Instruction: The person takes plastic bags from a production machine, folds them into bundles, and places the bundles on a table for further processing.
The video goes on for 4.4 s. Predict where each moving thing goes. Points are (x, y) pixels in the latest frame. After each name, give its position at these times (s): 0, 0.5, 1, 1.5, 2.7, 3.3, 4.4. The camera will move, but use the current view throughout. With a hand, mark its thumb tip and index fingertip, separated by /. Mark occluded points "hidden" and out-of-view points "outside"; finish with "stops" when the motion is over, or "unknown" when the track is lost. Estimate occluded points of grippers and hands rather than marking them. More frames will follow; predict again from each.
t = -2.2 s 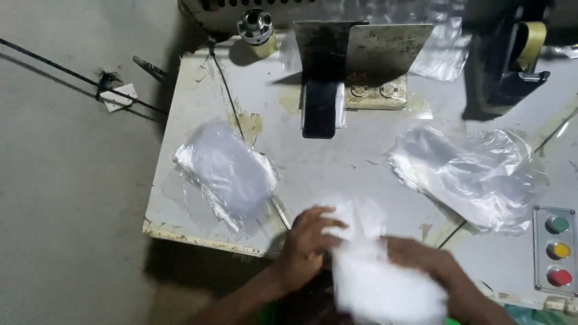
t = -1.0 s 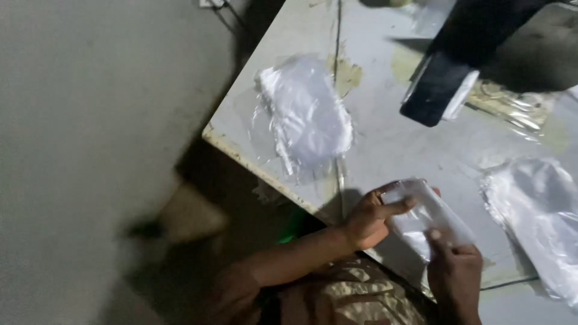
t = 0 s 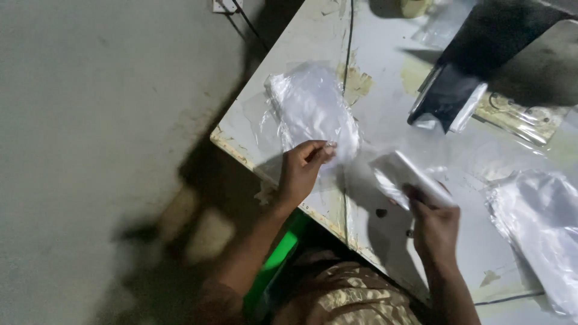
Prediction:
bundle of clear plastic bags: (411, 182) (501, 242) (448, 202) (444, 231) (414, 265) (413, 270) (501, 233)
single clear plastic bag: (370, 144) (443, 226) (430, 196) (432, 227) (404, 261) (403, 266) (476, 226)
left hand: (334, 151)/(336, 150) (415, 211)/(427, 208) (470, 230)/(465, 233) (439, 237)/(448, 202) (409, 247)/(417, 238) (411, 243)/(409, 242) (445, 235)/(480, 242)
right hand: (399, 201)/(409, 184) (474, 268)/(492, 232) (451, 232)/(447, 224) (450, 233)/(444, 218) (404, 268)/(418, 238) (420, 251)/(423, 248) outside

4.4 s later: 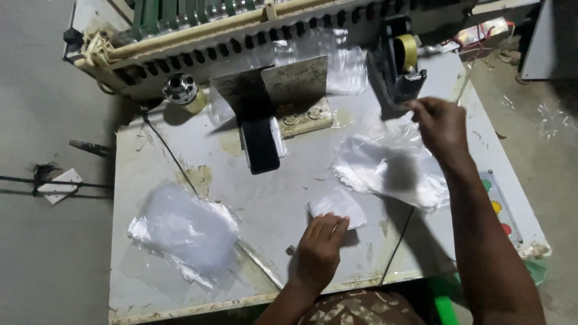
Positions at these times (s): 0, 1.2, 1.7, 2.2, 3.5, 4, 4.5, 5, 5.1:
bundle of clear plastic bags: (338, 209) (381, 194) stops
bundle of clear plastic bags: (393, 170) (398, 173) (375, 292) (337, 306) (334, 198) (334, 229) (363, 222) (315, 196) (314, 197)
single clear plastic bag: hidden hidden hidden hidden (186, 236) (248, 239) (332, 216) (312, 196) (311, 196)
left hand: (331, 231)/(347, 218) (365, 186)/(380, 182) (326, 283)/(347, 276) (316, 315)/(329, 315) (208, 247)/(212, 245) (258, 240)/(254, 238) (319, 233)/(321, 217) (333, 228)/(331, 216) (337, 233)/(334, 222)
right hand: (410, 108)/(407, 110) (401, 164)/(407, 156) (376, 286)/(362, 269) (355, 315)/(332, 295) (337, 213)/(333, 198) (332, 238)/(328, 228) (368, 234)/(361, 215) (339, 217)/(334, 217) (343, 213)/(331, 215)

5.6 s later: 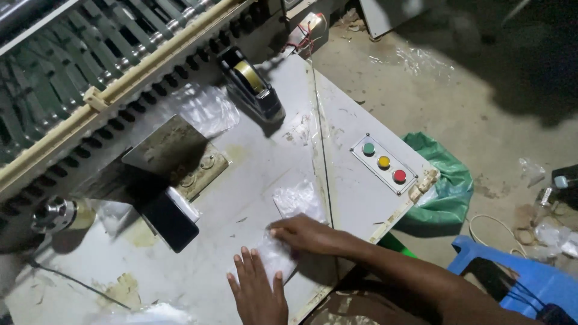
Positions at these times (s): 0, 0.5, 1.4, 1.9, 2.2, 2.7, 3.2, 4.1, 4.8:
bundle of clear plastic bags: (300, 200) (300, 200) (300, 200) (300, 200) (300, 200) (300, 200) (300, 200) (445, 173) hidden
bundle of clear plastic bags: (276, 253) (272, 269) (295, 303) (228, 239) (248, 249) (255, 244) (308, 262) (484, 161) hidden
single clear plastic bag: (276, 253) (272, 269) (295, 303) (228, 239) (248, 249) (255, 244) (308, 262) hidden hidden
left hand: (278, 274)/(252, 252) (269, 273)/(252, 249) (284, 293)/(271, 276) (223, 264)/(222, 242) (251, 275)/(254, 254) (259, 262)/(262, 245) (285, 255)/(290, 244) (350, 202)/(332, 165) (220, 234)/(212, 223)
right hand: (271, 233)/(276, 240) (272, 282)/(253, 246) (293, 279)/(284, 273) (256, 145)/(243, 124) (254, 75)/(269, 91) (280, 131)/(277, 129) (312, 241)/(315, 225) (455, 179)/(463, 178) (373, 129)/(368, 126)

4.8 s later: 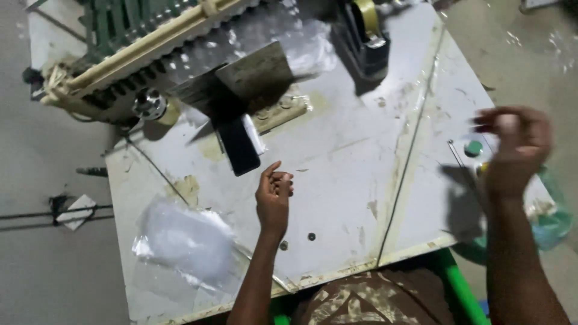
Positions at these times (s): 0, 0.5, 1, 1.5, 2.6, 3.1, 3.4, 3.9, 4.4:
bundle of clear plastic bags: hidden (299, 46) (299, 46) (299, 46) (301, 41) (338, 57) (393, 146) (292, 253) (292, 227)
bundle of clear plastic bags: hidden hidden hidden hidden hidden hidden (321, 92) (359, 179) (379, 204)
left hand: (286, 176)/(281, 163) (281, 181)/(281, 168) (281, 180)/(283, 170) (284, 182)/(286, 174) (291, 182)/(293, 174) (307, 176)/(300, 164) (364, 126)/(371, 140) (293, 249)/(277, 256) (266, 227)/(265, 237)
right hand: (504, 122)/(497, 117) (308, 21)/(294, 29) (329, 38)/(309, 44) (328, 37)/(311, 46) (303, 19)/(300, 33) (357, 72)/(358, 71) (397, 155)/(393, 157) (340, 209)/(294, 179) (362, 192)/(362, 190)

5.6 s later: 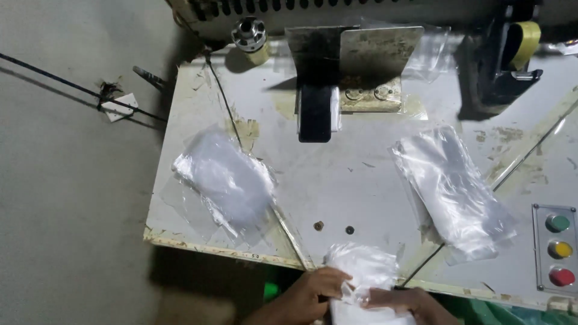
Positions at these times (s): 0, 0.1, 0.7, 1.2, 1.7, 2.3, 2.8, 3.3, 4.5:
bundle of clear plastic bags: (363, 284) (368, 287) (364, 271) (354, 210) (371, 187) (341, 202) (413, 205) (367, 220) (370, 217)
single clear plastic bag: hidden hidden hidden hidden (220, 182) (255, 192) (365, 212) (368, 221) (371, 218)
left hand: (332, 296)/(346, 295) (340, 299)/(346, 293) (351, 278)/(352, 261) (330, 212)/(329, 186) (241, 201)/(239, 201) (250, 200)/(251, 203) (341, 214)/(351, 211) (355, 193)/(363, 191) (371, 224)/(358, 186)
right hand: (399, 316)/(369, 296) (390, 299)/(376, 290) (392, 264)/(372, 268) (371, 232)/(380, 225) (373, 197)/(373, 197) (336, 217)/(337, 205) (406, 228)/(409, 198) (379, 234)/(359, 204) (403, 202)/(407, 179)

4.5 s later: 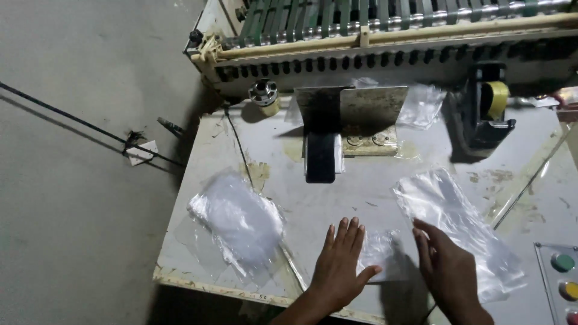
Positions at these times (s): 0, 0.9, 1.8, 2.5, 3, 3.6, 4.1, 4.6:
bundle of clear plastic bags: (377, 255) (378, 265) (379, 229) (379, 235) (399, 235) (387, 251) stops
bundle of clear plastic bags: (459, 230) (459, 230) (459, 230) (459, 230) (459, 230) (440, 223) (451, 230) (377, 317)
single clear plastic bag: (377, 255) (378, 266) (378, 228) (378, 234) (398, 235) hidden hidden hidden
left hand: (378, 261)/(363, 224) (375, 263)/(369, 238) (358, 233)/(373, 220) (370, 252)/(381, 237) (409, 255)/(417, 252) (428, 244)/(412, 232) (423, 250)/(417, 236) outside
right hand: (407, 239)/(409, 217) (394, 269)/(389, 243) (415, 207)/(414, 186) (506, 124)/(500, 136) (418, 265)/(425, 266) (445, 220)/(469, 211) (467, 266)/(446, 247) (421, 319)/(409, 291)

